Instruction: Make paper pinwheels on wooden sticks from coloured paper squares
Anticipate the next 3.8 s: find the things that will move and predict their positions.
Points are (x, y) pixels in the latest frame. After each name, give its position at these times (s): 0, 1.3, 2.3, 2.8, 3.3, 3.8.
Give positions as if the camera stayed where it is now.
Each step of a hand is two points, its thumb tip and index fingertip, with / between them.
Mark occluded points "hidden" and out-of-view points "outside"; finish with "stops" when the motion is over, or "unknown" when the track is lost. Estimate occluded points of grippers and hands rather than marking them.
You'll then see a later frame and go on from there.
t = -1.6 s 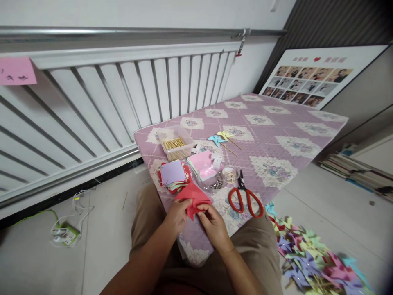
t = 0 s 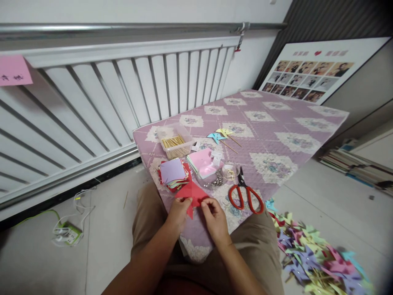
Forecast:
red paper pinwheel: (192, 197) (197, 211) (197, 211) (197, 209) (197, 210) (203, 205)
left hand: (195, 197)/(193, 198) (197, 212)/(196, 213) (197, 213)/(199, 212) (197, 212)/(198, 211) (198, 212)/(197, 213) (188, 203)/(195, 203)
right hand: (203, 202)/(203, 204) (207, 215)/(206, 217) (201, 211)/(205, 216) (200, 210)/(204, 192) (199, 210)/(207, 190) (205, 203)/(215, 190)

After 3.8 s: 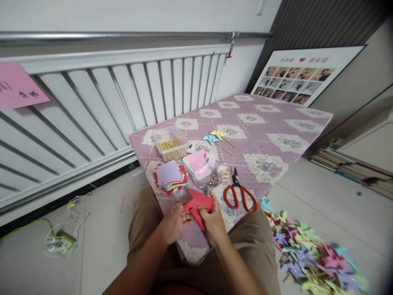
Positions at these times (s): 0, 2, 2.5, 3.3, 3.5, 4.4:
left hand: (183, 204)/(190, 204) (193, 210)/(192, 208) stops
right hand: (200, 204)/(209, 190) (207, 215)/(202, 215) (204, 215)/(201, 216) (198, 210)/(201, 217) (197, 210)/(200, 216) (197, 208)/(200, 188)

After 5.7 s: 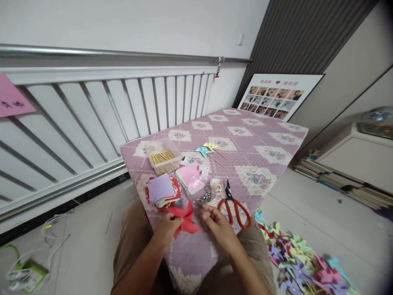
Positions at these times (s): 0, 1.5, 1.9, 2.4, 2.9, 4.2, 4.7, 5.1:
red paper pinwheel: (184, 220) (184, 215) (183, 215) (183, 214) (183, 214) (191, 221) stops
left hand: (184, 219)/(183, 219) (182, 214)/(183, 214) (182, 215)/(183, 215) (183, 214)/(183, 215) (182, 215)/(183, 215) (194, 224)/(194, 228) (196, 227)/(195, 234) (194, 227)/(193, 233)

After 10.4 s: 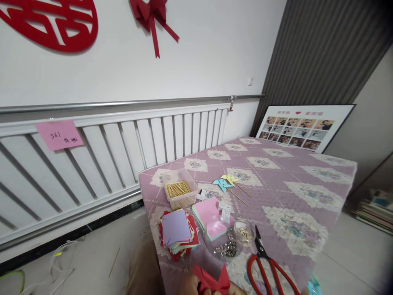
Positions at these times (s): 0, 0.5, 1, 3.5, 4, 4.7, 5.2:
red paper pinwheel: hidden hidden (213, 283) hidden hidden (206, 270) (204, 260)
wooden stick: hidden hidden hidden hidden hidden (210, 233) (241, 285)
small metal pin: hidden hidden (211, 288) hidden hidden hidden (202, 261)

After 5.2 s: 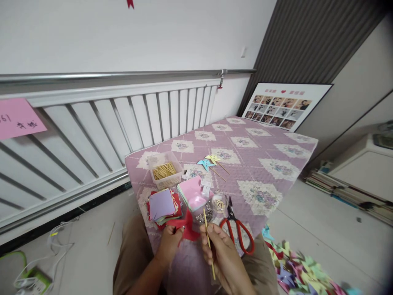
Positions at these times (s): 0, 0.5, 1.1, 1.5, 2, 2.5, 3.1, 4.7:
red paper pinwheel: (185, 227) (180, 223) (182, 234) (181, 238) (180, 243) (179, 244) stops
wooden stick: (209, 244) (210, 243) (203, 253) (201, 257) (194, 255) (191, 253) (188, 251) (189, 250)
left hand: (185, 226)/(185, 228) (179, 220)/(179, 215) (181, 231)/(184, 230) (181, 237)/(179, 238) (180, 241)/(180, 241) (177, 241)/(178, 241) (176, 241)/(176, 241) (177, 240)/(177, 237)
right hand: (207, 223)/(201, 229) (208, 223)/(200, 228) (197, 231)/(195, 242) (194, 236)/(193, 251) (190, 243)/(189, 256) (187, 245)/(188, 259) (187, 245)/(186, 259) (189, 248)/(189, 261)

